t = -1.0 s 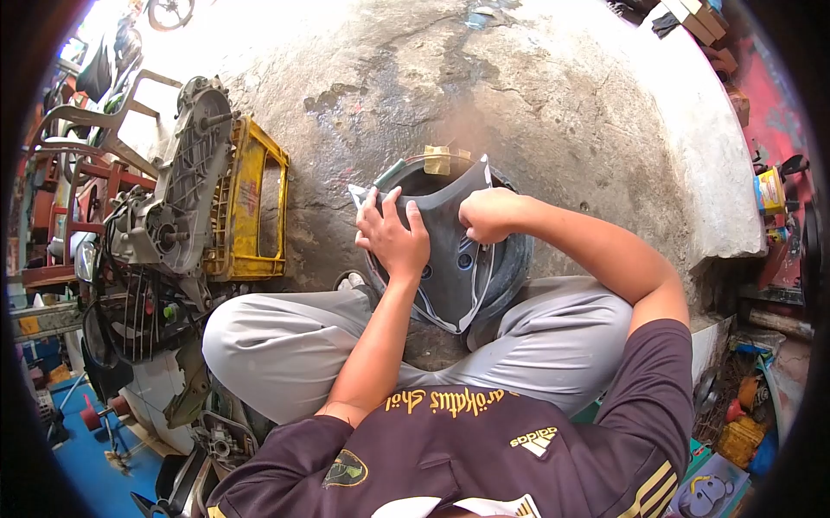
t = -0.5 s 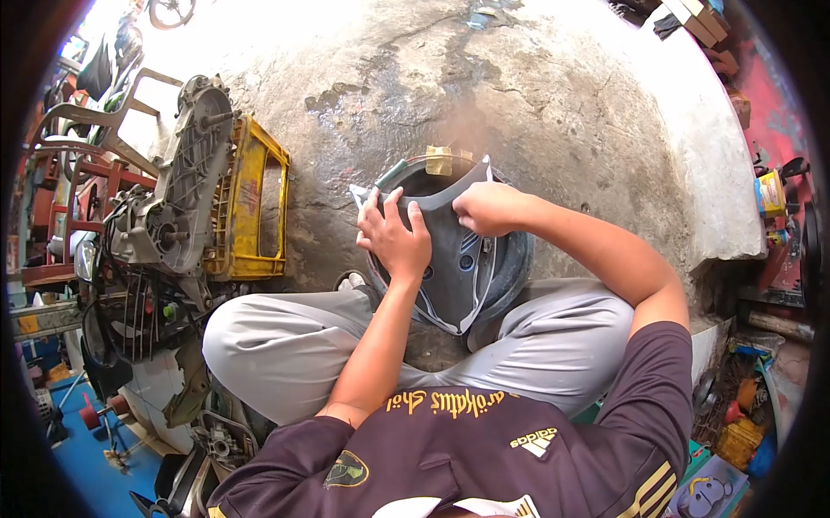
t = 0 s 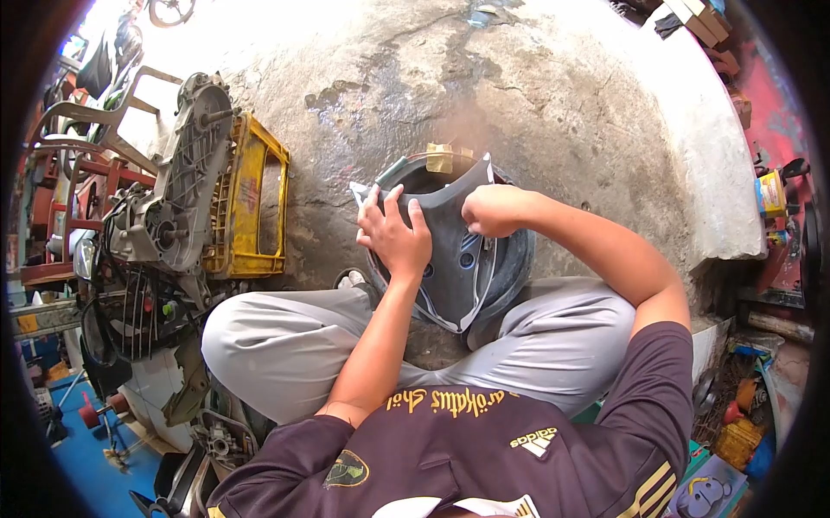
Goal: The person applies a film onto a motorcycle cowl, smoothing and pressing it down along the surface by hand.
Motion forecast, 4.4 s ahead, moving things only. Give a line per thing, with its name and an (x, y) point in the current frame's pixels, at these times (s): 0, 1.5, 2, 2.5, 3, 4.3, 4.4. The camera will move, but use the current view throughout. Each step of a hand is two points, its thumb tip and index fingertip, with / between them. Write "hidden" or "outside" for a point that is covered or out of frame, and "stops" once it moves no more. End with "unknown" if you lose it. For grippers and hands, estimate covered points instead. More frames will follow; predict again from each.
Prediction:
right hand: (477, 227)/(478, 225) (477, 224)/(481, 221) (472, 224)/(475, 221) (478, 219)/(479, 215) (482, 198)/(485, 195) (489, 172)/(489, 171) (489, 164)/(489, 165)

